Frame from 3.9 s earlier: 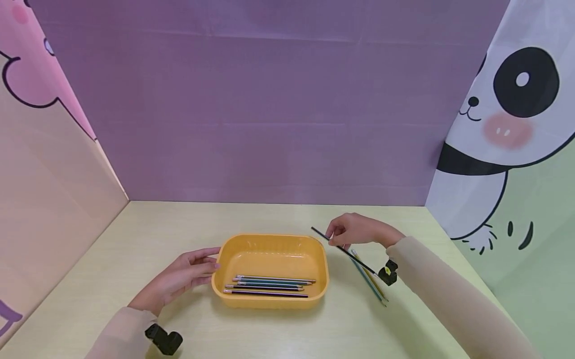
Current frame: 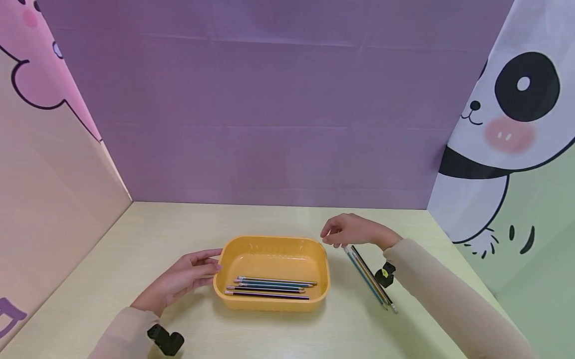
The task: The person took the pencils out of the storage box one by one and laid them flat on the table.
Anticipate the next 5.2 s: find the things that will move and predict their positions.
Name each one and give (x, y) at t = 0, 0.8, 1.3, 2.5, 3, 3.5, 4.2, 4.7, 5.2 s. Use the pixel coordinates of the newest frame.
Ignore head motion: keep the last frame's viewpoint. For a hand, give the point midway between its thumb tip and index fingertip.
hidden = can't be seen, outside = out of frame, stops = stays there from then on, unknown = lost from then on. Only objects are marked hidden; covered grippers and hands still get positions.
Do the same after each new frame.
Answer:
yellow pencil: (277, 279) (277, 279) (277, 279) (277, 279) (277, 279) (277, 281) (276, 277) (276, 270) (279, 262)
right hand: (315, 239) (282, 243) (266, 248) (250, 273) (249, 278) (250, 279) (248, 276) (249, 270) (252, 260)

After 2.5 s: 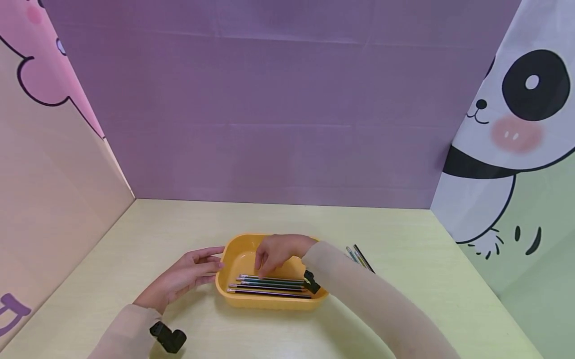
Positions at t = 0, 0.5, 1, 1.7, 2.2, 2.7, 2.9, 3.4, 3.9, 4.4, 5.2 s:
yellow pencil: (279, 278) (279, 278) (279, 279) (278, 276) (279, 269) (282, 260) (285, 259) (294, 254) (309, 251) (327, 252) (364, 257)
right hand: (252, 271) (252, 277) (252, 277) (250, 274) (251, 268) (255, 258) (257, 256) (266, 250) (281, 247) (298, 246) (336, 246)

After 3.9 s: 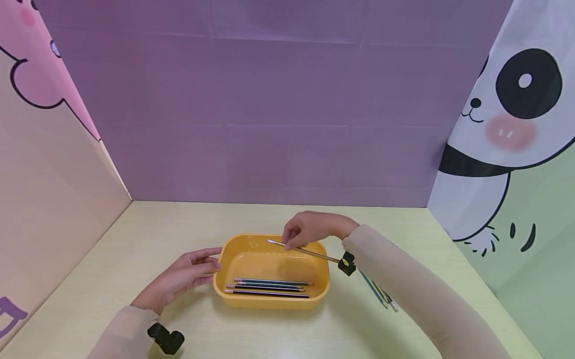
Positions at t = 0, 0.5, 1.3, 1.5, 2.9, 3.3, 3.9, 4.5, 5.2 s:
yellow pencil: (306, 251) (324, 252) (361, 257) (368, 258) (383, 273) stops
right hand: (279, 247) (296, 246) (334, 246) (341, 247) (357, 253) (356, 253) (354, 247) (345, 241) (328, 236)

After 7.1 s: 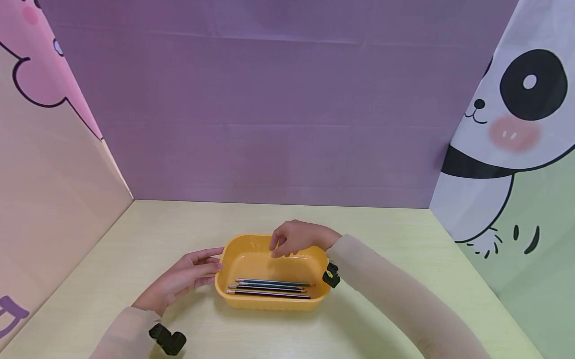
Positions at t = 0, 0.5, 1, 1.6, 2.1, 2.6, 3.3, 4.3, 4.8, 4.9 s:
blue pencil: (275, 282) (275, 282) (275, 282) (275, 282) (276, 281) (275, 277) (274, 270) (298, 253) (317, 249) (322, 249)
right hand: (265, 253) (256, 266) (252, 276) (252, 281) (253, 280) (252, 275) (251, 267) (274, 249) (293, 245) (297, 244)

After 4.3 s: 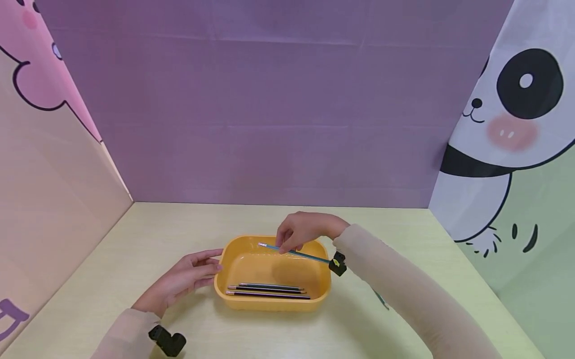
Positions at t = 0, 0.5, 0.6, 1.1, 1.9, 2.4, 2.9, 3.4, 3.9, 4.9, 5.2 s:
blue pencil: (297, 253) (316, 249) (321, 249) (347, 245) (376, 253) (378, 261) (384, 270) (380, 273) stops
right hand: (273, 250) (292, 245) (296, 245) (322, 238) (350, 241) (354, 247) (359, 252) (361, 253) (358, 247) (339, 239) (328, 237)

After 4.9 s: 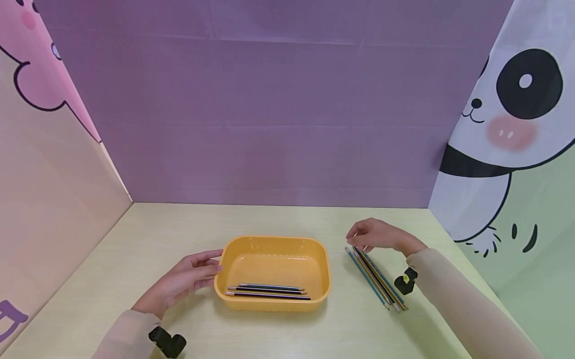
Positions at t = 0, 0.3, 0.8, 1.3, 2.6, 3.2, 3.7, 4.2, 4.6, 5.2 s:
right hand: (339, 240) (328, 237) (306, 238) (286, 243) (253, 269) (248, 283) (248, 285) (249, 285) (247, 283) (249, 273)

